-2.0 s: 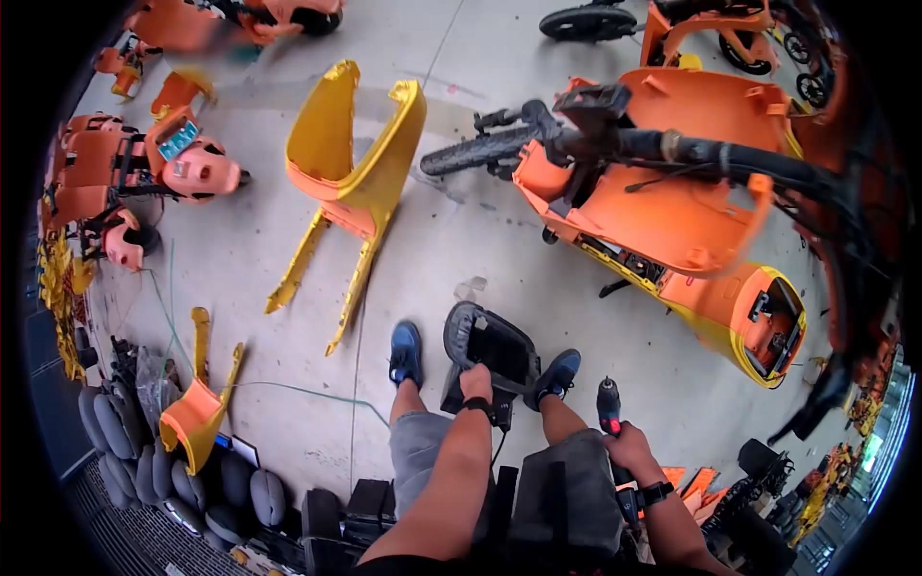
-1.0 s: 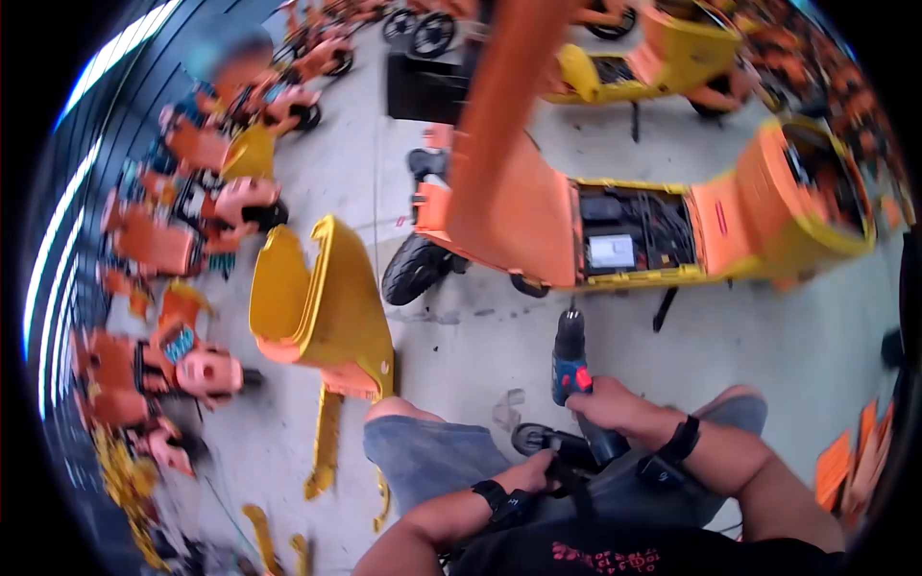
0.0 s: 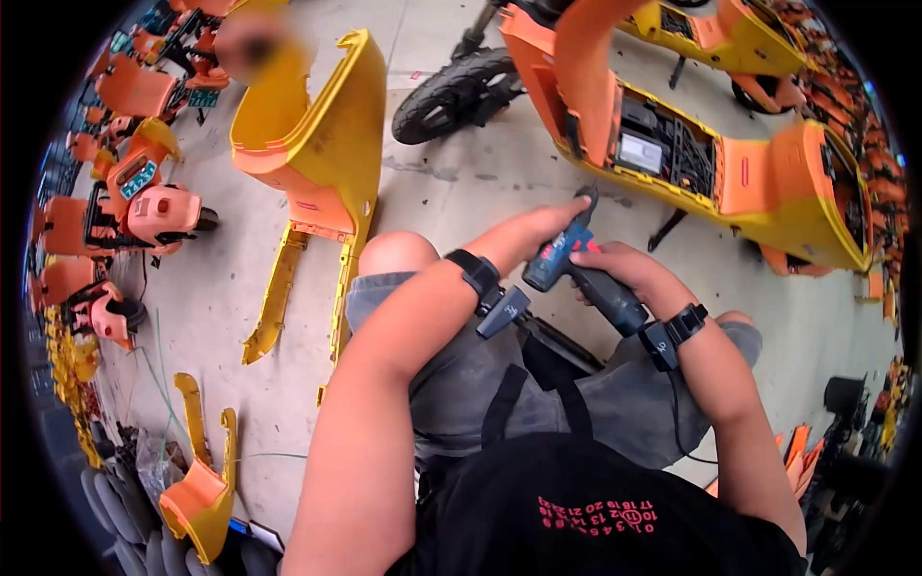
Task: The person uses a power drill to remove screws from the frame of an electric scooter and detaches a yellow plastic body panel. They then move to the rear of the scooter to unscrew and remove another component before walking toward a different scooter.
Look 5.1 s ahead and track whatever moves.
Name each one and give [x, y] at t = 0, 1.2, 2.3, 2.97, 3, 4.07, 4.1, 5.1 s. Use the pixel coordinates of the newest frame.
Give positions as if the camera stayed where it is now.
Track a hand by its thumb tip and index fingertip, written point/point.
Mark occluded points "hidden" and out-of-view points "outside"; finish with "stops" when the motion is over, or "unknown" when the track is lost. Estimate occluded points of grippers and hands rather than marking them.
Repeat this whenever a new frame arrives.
blue cordless drill: [573, 252] [558, 208] [561, 222] [604, 257] [608, 256] [514, 180] [512, 178] [514, 164]
left hand: [589, 198]/[586, 233] [559, 162]/[553, 188] [569, 148]/[559, 148] [548, 281]/[541, 283] [549, 299]/[542, 299] [522, 177]/[529, 182] [523, 177]/[527, 180] [520, 170]/[516, 165]
right hand: [574, 257]/[576, 268] [562, 226]/[574, 205] [575, 233]/[580, 209] [613, 284]/[622, 267] [616, 282]/[626, 267] [527, 192]/[536, 201] [530, 186]/[535, 197] [548, 145]/[539, 153]

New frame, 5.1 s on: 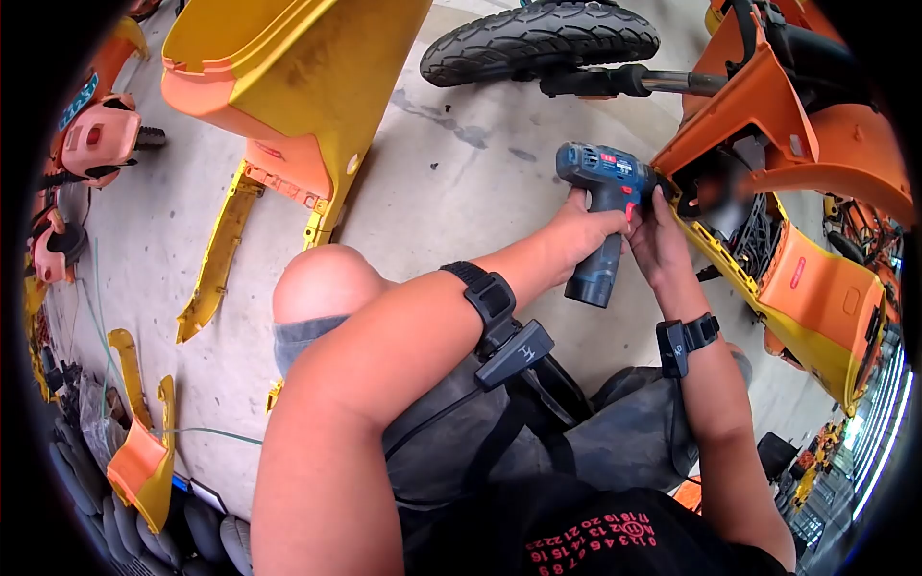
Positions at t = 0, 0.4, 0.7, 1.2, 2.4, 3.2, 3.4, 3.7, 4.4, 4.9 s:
blue cordless drill: [606, 189] [602, 190] [600, 184] [601, 168] [610, 191] [604, 189] [603, 186] [603, 170] [602, 167] [603, 175]
left hand: [629, 221]/[609, 193] [624, 219]/[609, 195] [626, 215]/[626, 210] [629, 196]/[625, 198] [634, 225]/[639, 220] [629, 220]/[632, 215] [625, 215]/[626, 212] [614, 206]/[615, 205] [610, 204]/[612, 202] [616, 209]/[618, 206]
right hand: [658, 183]/[638, 182] [657, 184]/[638, 182] [667, 206]/[656, 205] [712, 218]/[712, 211] [708, 208]/[710, 204] [708, 209]/[708, 208] stops

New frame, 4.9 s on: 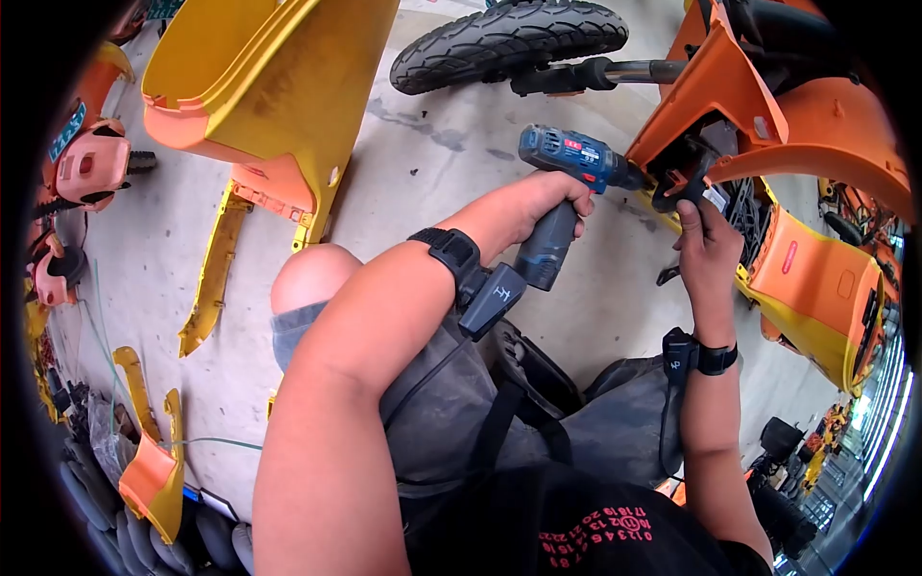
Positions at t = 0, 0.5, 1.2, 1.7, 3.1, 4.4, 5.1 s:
blue cordless drill: [571, 168] [577, 171] [524, 156] [571, 216] [744, 262] [744, 249] [740, 246]
left hand: [585, 202]/[588, 199] [590, 208]/[596, 204] [559, 161]/[549, 158] [595, 227]/[579, 211] [735, 301]/[737, 255] [738, 295]/[726, 235] [733, 287]/[729, 243]
right hand: [681, 198]/[683, 199] [673, 211]/[664, 207] [549, 233]/[550, 220] [551, 322]/[548, 317] [742, 252]/[725, 244] [738, 242]/[725, 234] [734, 240]/[722, 231]

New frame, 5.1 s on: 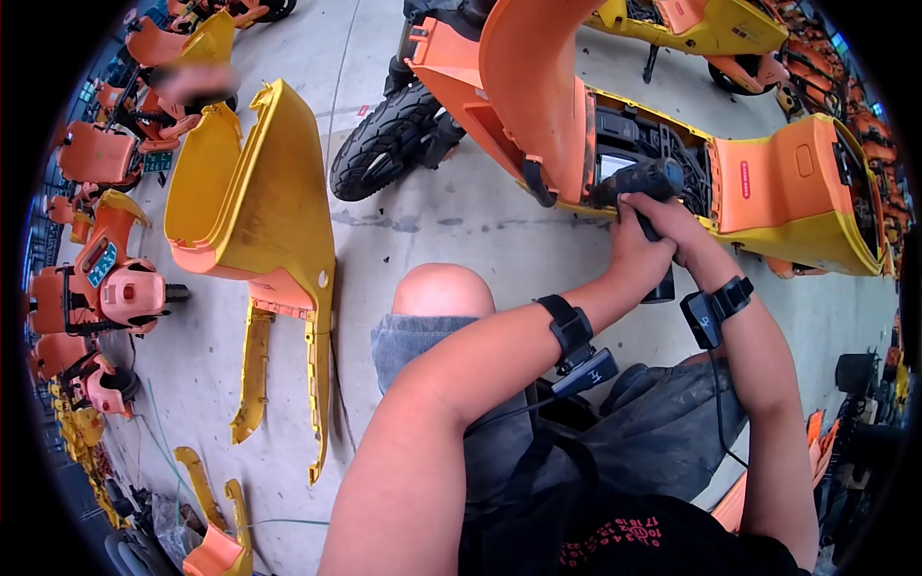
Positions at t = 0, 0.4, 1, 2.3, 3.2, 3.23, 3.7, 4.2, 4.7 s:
blue cordless drill: [645, 194] [644, 190] [640, 187] [660, 199] [760, 275] [763, 277] [775, 266] [772, 250] [769, 247]
left hand: [662, 236]/[638, 198] [669, 233]/[652, 195] [666, 228]/[638, 189] [590, 213]/[582, 192] [580, 193]/[576, 190] [578, 193]/[573, 190] [588, 196]/[581, 190] [605, 316]/[600, 312] [631, 325]/[630, 316]
right hand: [627, 191]/[623, 191] [618, 188]/[616, 190] [612, 185]/[610, 186] [645, 209]/[639, 208] [753, 279]/[743, 272] [755, 280]/[745, 274] [767, 263]/[760, 261] [764, 244]/[758, 246] [759, 241]/[754, 243]

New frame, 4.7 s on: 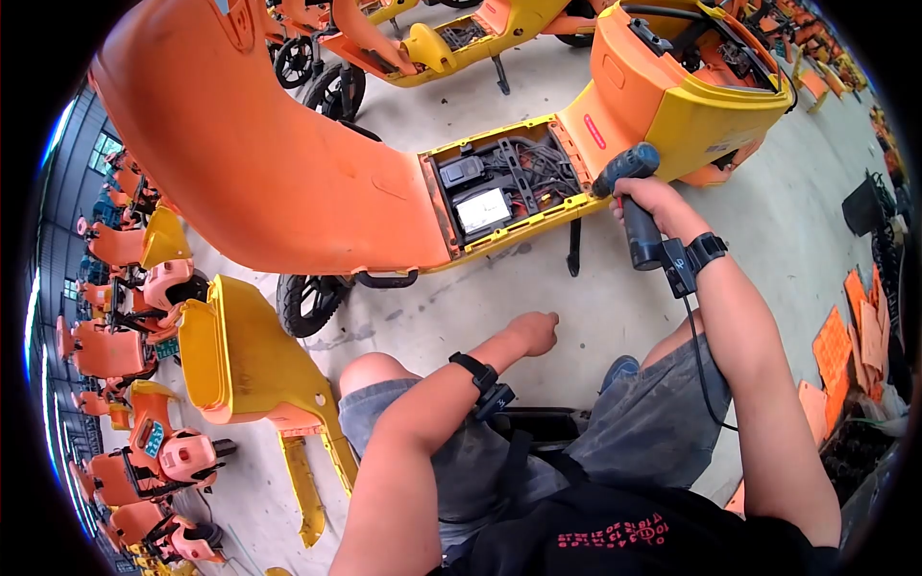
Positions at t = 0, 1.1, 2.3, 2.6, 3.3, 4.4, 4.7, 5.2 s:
blue cordless drill: [631, 183] [616, 179] [620, 186] [617, 189] [626, 180] [620, 168] [612, 167] [606, 170]
left hand: [549, 333]/[551, 323] [588, 201]/[586, 184] [589, 199]/[584, 185] [590, 198]/[584, 181] [594, 194]/[591, 180] [621, 199]/[613, 178] [620, 194]/[612, 174] [640, 176]/[633, 159]
right hand: [614, 186]/[614, 191] [610, 195]/[610, 195] [612, 200]/[613, 197] [613, 201]/[612, 193] [624, 188]/[628, 176] [640, 194]/[654, 159] [633, 191]/[644, 157] [631, 190]/[637, 158]

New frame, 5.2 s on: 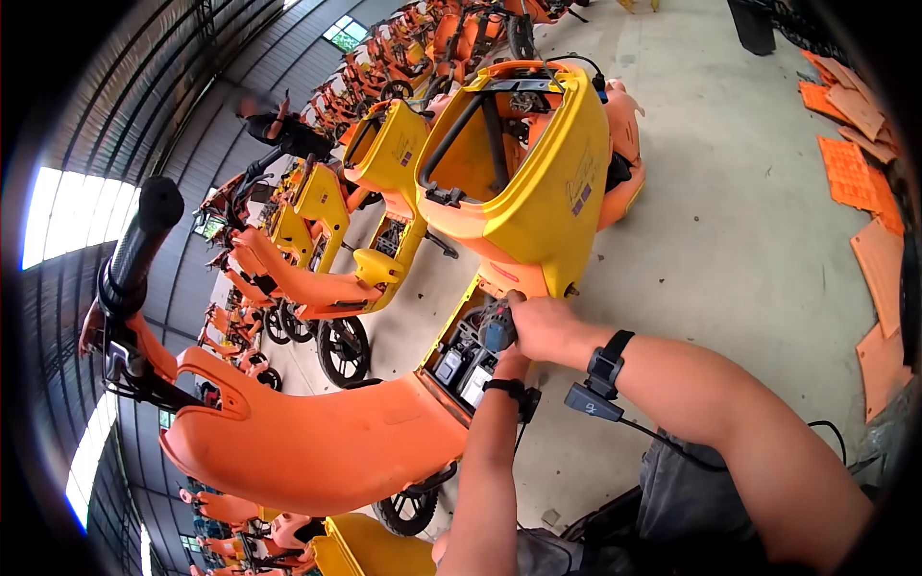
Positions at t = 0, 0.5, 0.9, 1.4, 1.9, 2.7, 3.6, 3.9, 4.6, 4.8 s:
blue cordless drill: [500, 331] [502, 323] [502, 346] [464, 443] [506, 429] hidden [655, 249] [642, 309] [648, 329] [648, 329]
left hand: [544, 292]/[532, 281] [608, 466]/[602, 468] [585, 444]/[588, 451] [349, 422]/[368, 403] [421, 390]/[415, 392] [503, 313]/[489, 293] [501, 162]/[491, 191] [484, 155]/[482, 180] [456, 151]/[460, 178] [446, 152]/[453, 169]
right hand: [528, 329]/[520, 295] [531, 327]/[526, 288] [513, 361]/[516, 336] [443, 445]/[441, 463] [478, 440]/[495, 446] unknown

